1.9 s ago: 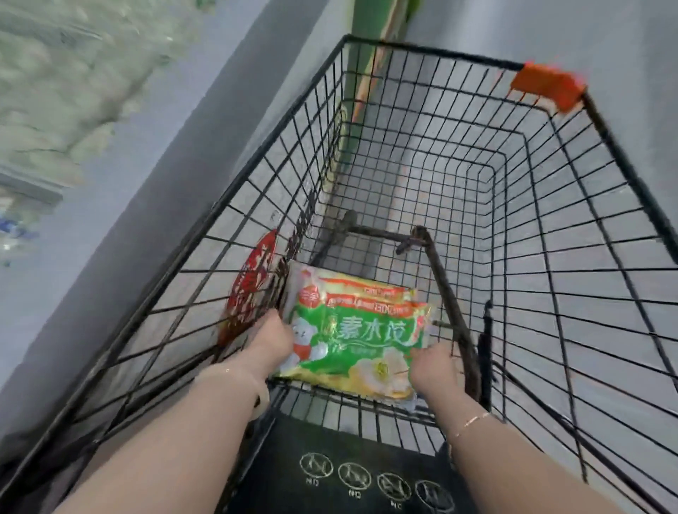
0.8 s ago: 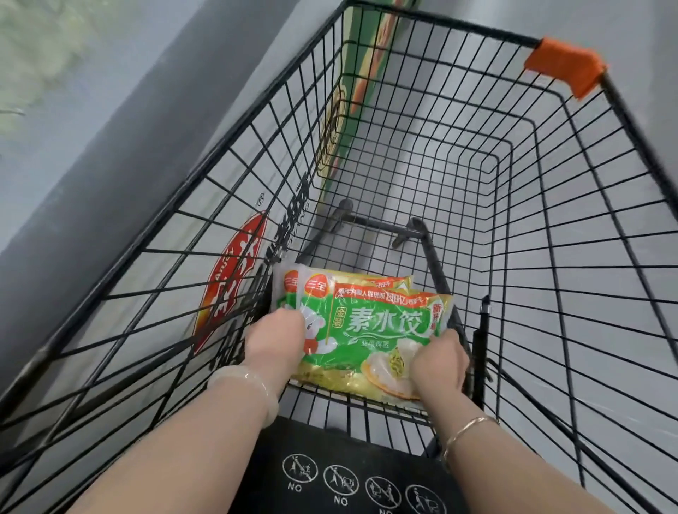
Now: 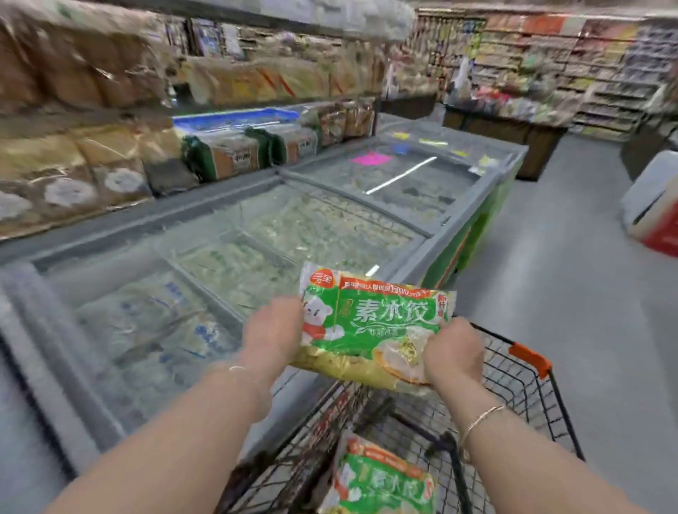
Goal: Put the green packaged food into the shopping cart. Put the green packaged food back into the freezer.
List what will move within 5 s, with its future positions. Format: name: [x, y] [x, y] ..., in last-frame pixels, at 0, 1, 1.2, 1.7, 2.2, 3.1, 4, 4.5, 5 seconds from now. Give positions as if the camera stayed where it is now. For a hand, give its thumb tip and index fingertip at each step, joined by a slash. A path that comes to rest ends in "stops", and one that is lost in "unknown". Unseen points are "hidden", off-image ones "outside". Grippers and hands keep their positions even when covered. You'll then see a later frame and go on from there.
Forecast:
green dumpling bag: [373, 330] outside outside outside outside stops
left hand: [288, 320]/[290, 312] outside outside outside outside [282, 307]/[278, 306] [359, 433]/[350, 435] [339, 477]/[326, 477] [339, 470]/[339, 471]
right hand: [447, 330]/[442, 332] outside outside outside outside [398, 316]/[411, 325] [442, 462]/[445, 474] [425, 513]/[426, 513] outside

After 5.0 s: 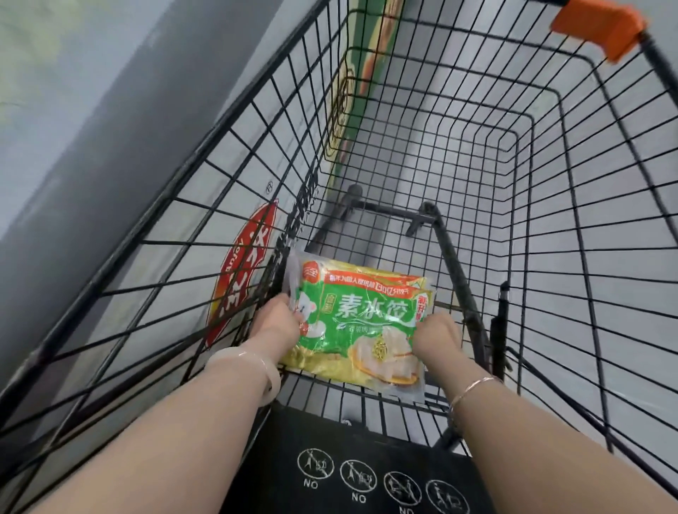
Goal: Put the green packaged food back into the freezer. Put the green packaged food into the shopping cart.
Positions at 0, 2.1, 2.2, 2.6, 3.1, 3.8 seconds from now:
green dumpling bag: [358, 323] hidden hidden outside outside hidden

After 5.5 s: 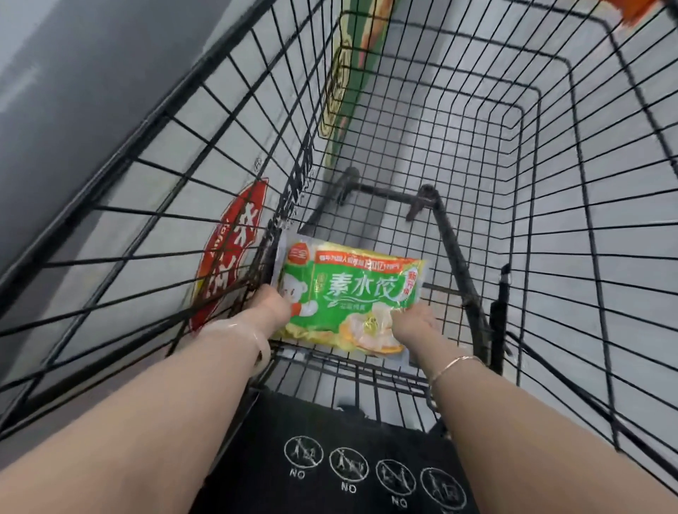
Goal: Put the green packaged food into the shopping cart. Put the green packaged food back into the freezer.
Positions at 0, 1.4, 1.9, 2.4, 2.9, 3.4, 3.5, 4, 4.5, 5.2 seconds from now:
green dumpling bag: [350, 299] hidden hidden hidden outside outside outside outside outside outside

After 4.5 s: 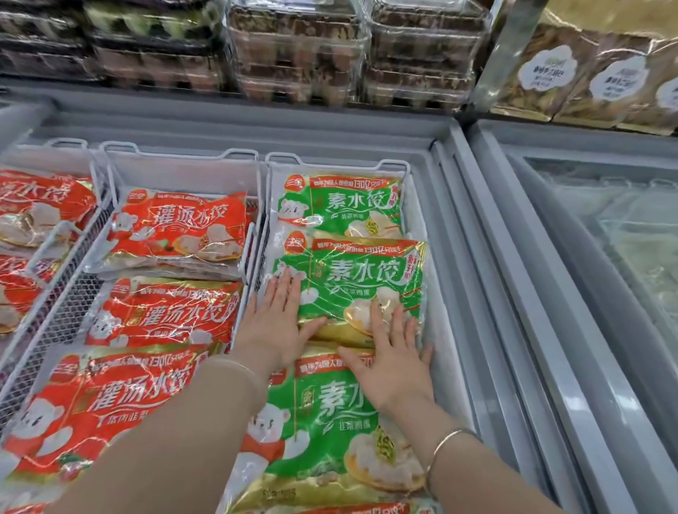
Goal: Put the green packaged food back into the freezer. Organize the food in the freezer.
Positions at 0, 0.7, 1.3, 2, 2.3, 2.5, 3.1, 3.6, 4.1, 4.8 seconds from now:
left hand: [325, 313]/[296, 266] [207, 344]/[167, 303] [75, 428]/[38, 372] outside outside outside outside outside outside/[249, 470] [151, 454]/[133, 355]
right hand: [342, 343]/[375, 296] [269, 339]/[312, 286] [71, 456]/[168, 371] outside/[160, 461] outside/[149, 499] outside/[150, 495] outside outside outside/[428, 444] [301, 403]/[352, 356]

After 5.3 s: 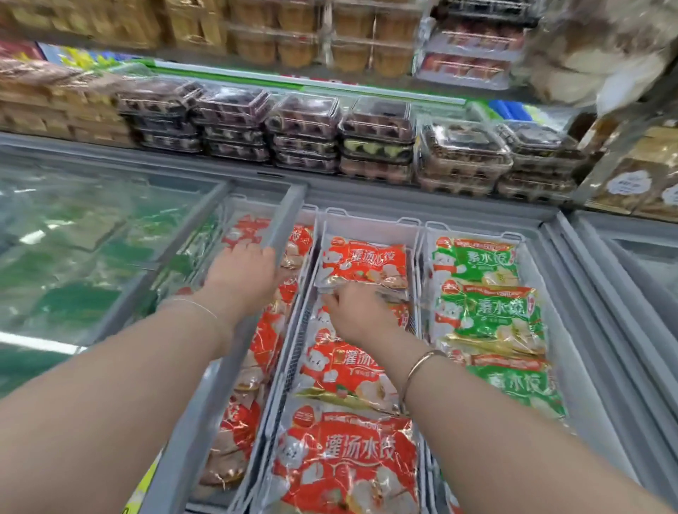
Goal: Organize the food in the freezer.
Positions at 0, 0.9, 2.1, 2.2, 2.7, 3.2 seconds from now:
sliding glass freezer lid: [127, 291] [143, 292] [316, 316] [343, 320] [423, 331] [443, 333]
left hand: [288, 266]/[262, 253] [260, 292]/[239, 301] [500, 329]/[469, 329] [528, 333]/[497, 335] [643, 349]/[605, 343] [673, 356]/[631, 348]
right hand: [326, 290]/[337, 317] [227, 320]/[245, 336] [500, 361]/[500, 375] [533, 366]/[531, 382] [663, 389]/[666, 401] outside

